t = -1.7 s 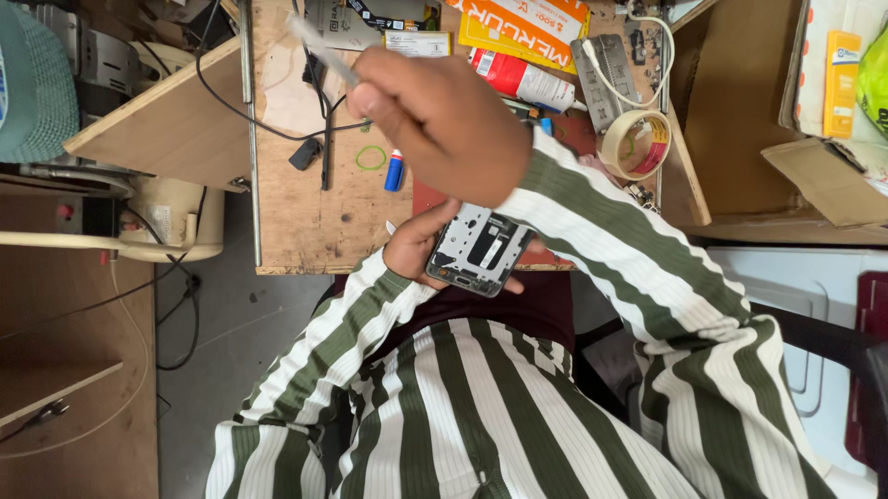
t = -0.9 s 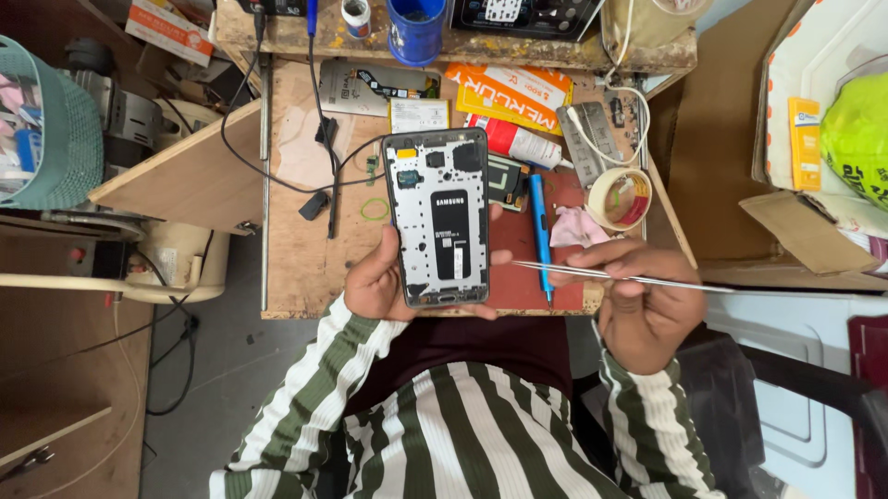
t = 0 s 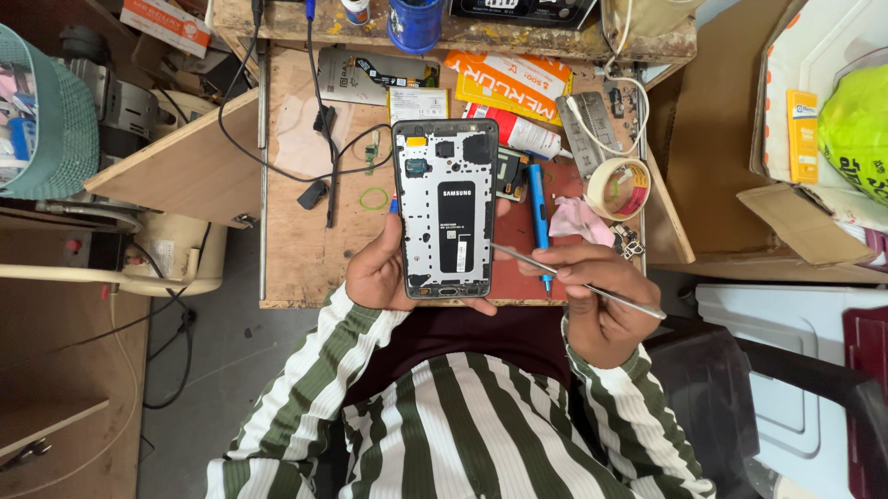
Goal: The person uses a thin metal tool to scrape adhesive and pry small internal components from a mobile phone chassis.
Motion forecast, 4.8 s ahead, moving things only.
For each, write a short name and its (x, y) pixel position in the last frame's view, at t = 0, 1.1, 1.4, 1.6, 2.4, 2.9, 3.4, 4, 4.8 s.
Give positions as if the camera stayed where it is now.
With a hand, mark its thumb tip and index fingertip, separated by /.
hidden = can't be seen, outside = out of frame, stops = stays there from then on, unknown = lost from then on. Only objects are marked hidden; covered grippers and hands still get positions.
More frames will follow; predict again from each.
Samsung phone chassis: (445, 211) (432, 196) (431, 202) (448, 209) (453, 212) (451, 214) (434, 215) (465, 233) (462, 231)
thin metal tool: (577, 281) (505, 307) (501, 301) (494, 318) (532, 312) (516, 313) (557, 320) (506, 286) (508, 281)
left hand: (387, 207)/(466, 177) (381, 214)/(453, 167) (376, 217)/(451, 175) (394, 222)/(473, 193) (397, 211)/(475, 201) (397, 211)/(469, 197) (385, 208)/(452, 196) (438, 260)/(460, 219) (431, 256)/(457, 220)
right hand: (570, 282)/(566, 269) (509, 294)/(496, 291) (499, 288)/(504, 298) (495, 301)/(494, 308) (497, 312)/(511, 303) (493, 310)/(498, 305) (544, 309)/(524, 314) (482, 255)/(497, 230) (491, 245)/(503, 234)

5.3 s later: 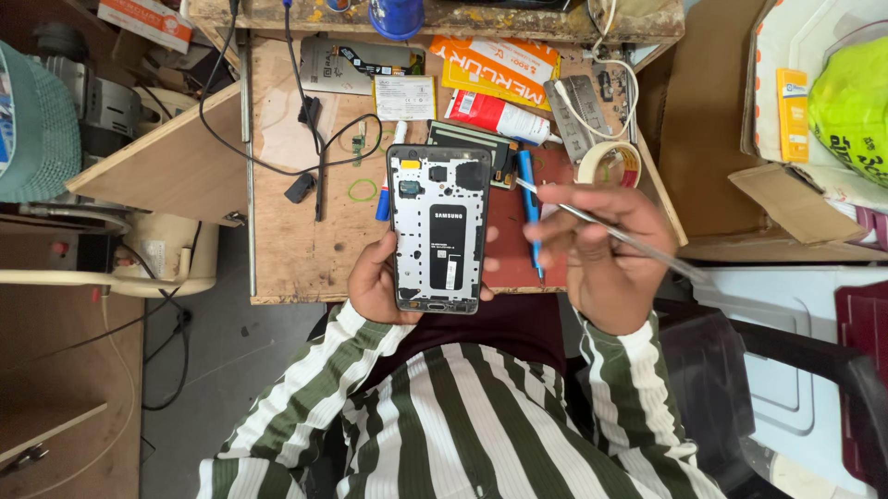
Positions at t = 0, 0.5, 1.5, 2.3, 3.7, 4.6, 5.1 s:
Samsung phone chassis: (438, 230) (448, 240) (455, 241) (454, 240) (453, 234) stops
thin metal tool: (610, 230) (613, 205) (622, 203) (597, 191) (505, 257) (511, 252) (560, 184)
left hand: (390, 227)/(461, 205) (394, 243)/(463, 206) (403, 250)/(462, 204) (404, 243)/(462, 206) (397, 237)/(442, 205) (405, 230)/(445, 209) (407, 225)/(459, 210)
right hand: (593, 225)/(579, 198) (617, 205)/(593, 180) (590, 209)/(587, 198) (572, 190)/(556, 187) (489, 246)/(487, 232) (504, 226)/(490, 215) (505, 173)/(499, 172)

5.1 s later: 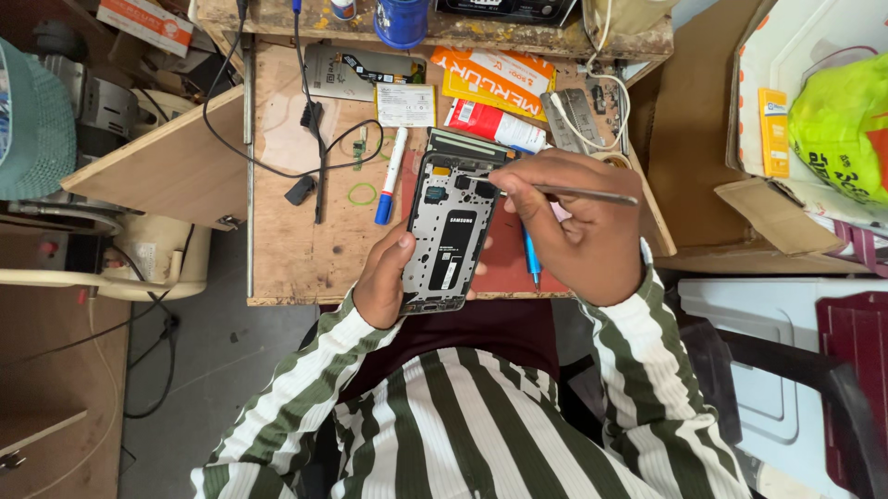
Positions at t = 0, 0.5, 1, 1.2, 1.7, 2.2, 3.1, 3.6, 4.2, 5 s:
Samsung phone chassis: (450, 233) (450, 237) (458, 245) (458, 244) (449, 232) (442, 234) (452, 257) (442, 237) (450, 239) (456, 243)
thin metal tool: (558, 190) (564, 172) (573, 135) (572, 128) (506, 265) (466, 262) (437, 169) (589, 125) (579, 201) (594, 212)
left hand: (407, 230)/(457, 216) (409, 232)/(457, 216) (417, 237)/(467, 223) (418, 240)/(468, 223) (405, 230)/(439, 204) (409, 242)/(433, 208) (431, 228)/(463, 222) (408, 218)/(457, 211) (407, 228)/(459, 204) (409, 235)/(465, 212)
right hand: (505, 179)/(499, 178) (516, 167)/(507, 172) (533, 148)/(523, 170) (532, 143)/(524, 166) (481, 233)/(480, 220) (456, 231)/(447, 211) (450, 201)/(444, 190) (571, 136)/(545, 133) (562, 209)/(543, 181) (577, 216)/(557, 187)

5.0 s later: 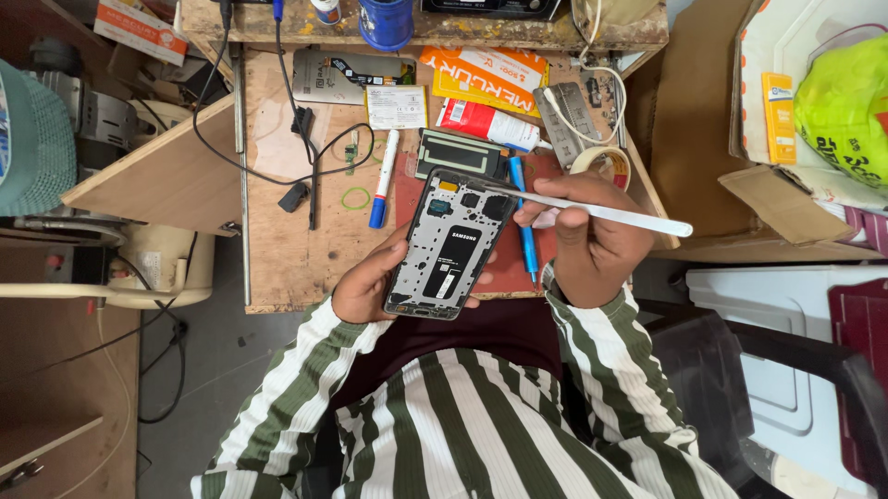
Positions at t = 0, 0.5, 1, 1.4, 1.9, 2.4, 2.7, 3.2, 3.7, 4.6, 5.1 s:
Samsung phone chassis: (450, 244) (447, 247) (447, 249) (451, 254) (457, 261) (450, 259) (455, 259) (456, 248) (449, 245) stops
thin metal tool: (586, 208) (590, 168) (567, 133) (557, 127) (626, 268) (620, 294) (605, 292) (588, 236) (595, 194) (583, 233) (534, 251)
left hand: (400, 238)/(459, 212) (404, 240)/(455, 222) (409, 237)/(462, 229) (409, 240)/(464, 232) (406, 254)/(472, 237) (398, 250)/(464, 228) (401, 255)/(463, 232) (418, 254)/(464, 238) (408, 239)/(457, 222) stops
right hand: (567, 214)/(548, 184) (550, 160)/(533, 175) (538, 126)/(520, 164) (542, 114)/(525, 160) (588, 254)/(558, 226) (590, 290)/(585, 246) (573, 261)/(568, 237) (575, 213)/(545, 206) (592, 176)/(551, 188) (561, 209)/(541, 206) (518, 223)/(519, 199)

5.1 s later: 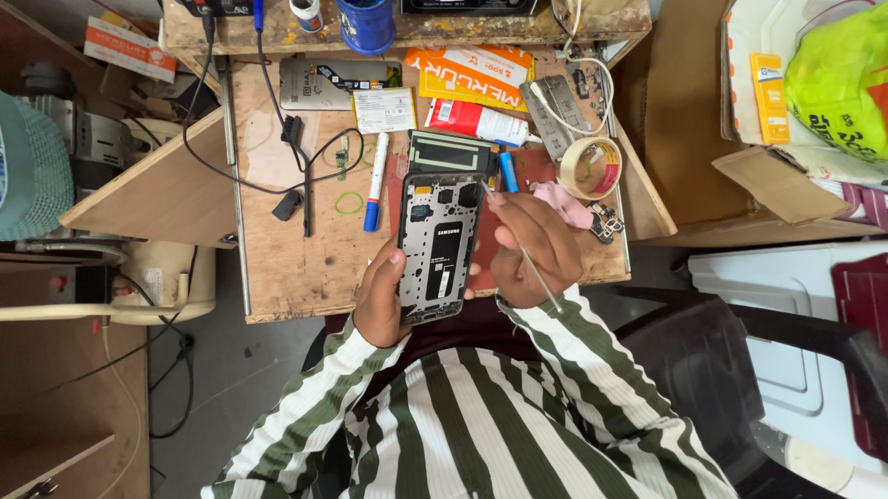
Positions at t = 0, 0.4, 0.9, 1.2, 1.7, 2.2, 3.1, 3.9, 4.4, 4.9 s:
Samsung phone chassis: (437, 247) (438, 247) (436, 249) (435, 246) (428, 243) stops
thin metal tool: (520, 247) (512, 252) (501, 256) (493, 253) (472, 250) (496, 251) (501, 248) (485, 238) (552, 222) (551, 230)
left hand: (397, 247)/(446, 227) (395, 246)/(450, 232) (391, 245)/(448, 231) (392, 247)/(428, 219) (382, 245)/(420, 215) (382, 244)/(420, 214) (387, 246)/(426, 220) (375, 242)/(417, 219) (372, 238)/(432, 210) (381, 246)/(424, 213)
right hand: (502, 219)/(502, 195) (494, 226)/(496, 201) (484, 232)/(486, 208) (478, 235)/(477, 209) (457, 241)/(459, 211) (487, 244)/(490, 215) (488, 227)/(481, 207) (468, 235)/(460, 208) (533, 219)/(519, 189) (526, 220)/(518, 202)

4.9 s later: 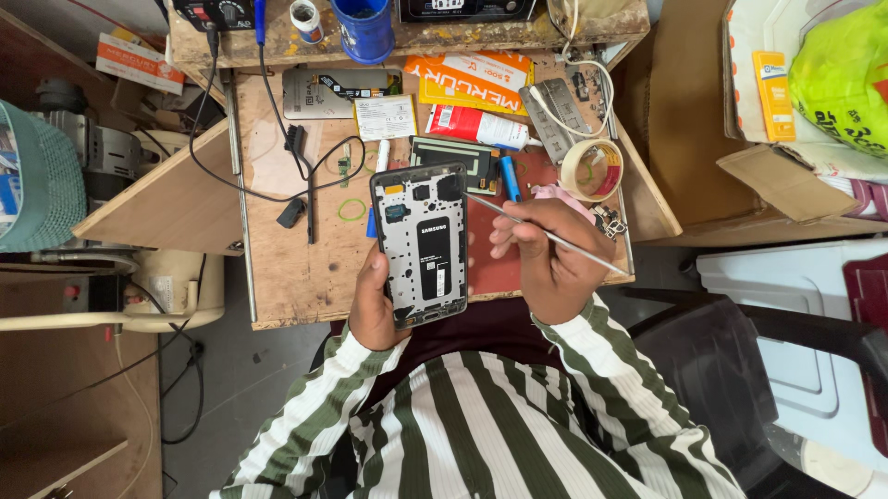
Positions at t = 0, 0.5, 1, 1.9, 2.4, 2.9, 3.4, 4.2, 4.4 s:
Samsung phone chassis: (422, 245) (442, 248) (437, 255) (428, 246) (435, 249) (432, 249) (429, 249) (436, 253) (439, 259)
thin metal tool: (544, 233) (518, 230) (557, 194) (555, 229) (551, 243) (554, 233) (553, 213) (549, 173) (545, 175)
left hand: (378, 252)/(421, 218) (412, 265)/(427, 227) (395, 252)/(443, 238) (384, 247)/(429, 219) (393, 252)/(435, 226) (392, 256)/(442, 239) (387, 249)/(443, 235) (396, 245)/(452, 245) (402, 246)/(454, 251)
right hand: (518, 224)/(511, 206) (484, 203)/(487, 207) (537, 177)/(512, 198) (536, 210)/(515, 209) (531, 218)/(513, 213) (527, 212)/(508, 211) (538, 195)/(508, 206) (527, 168)/(506, 197) (522, 171)/(506, 200)

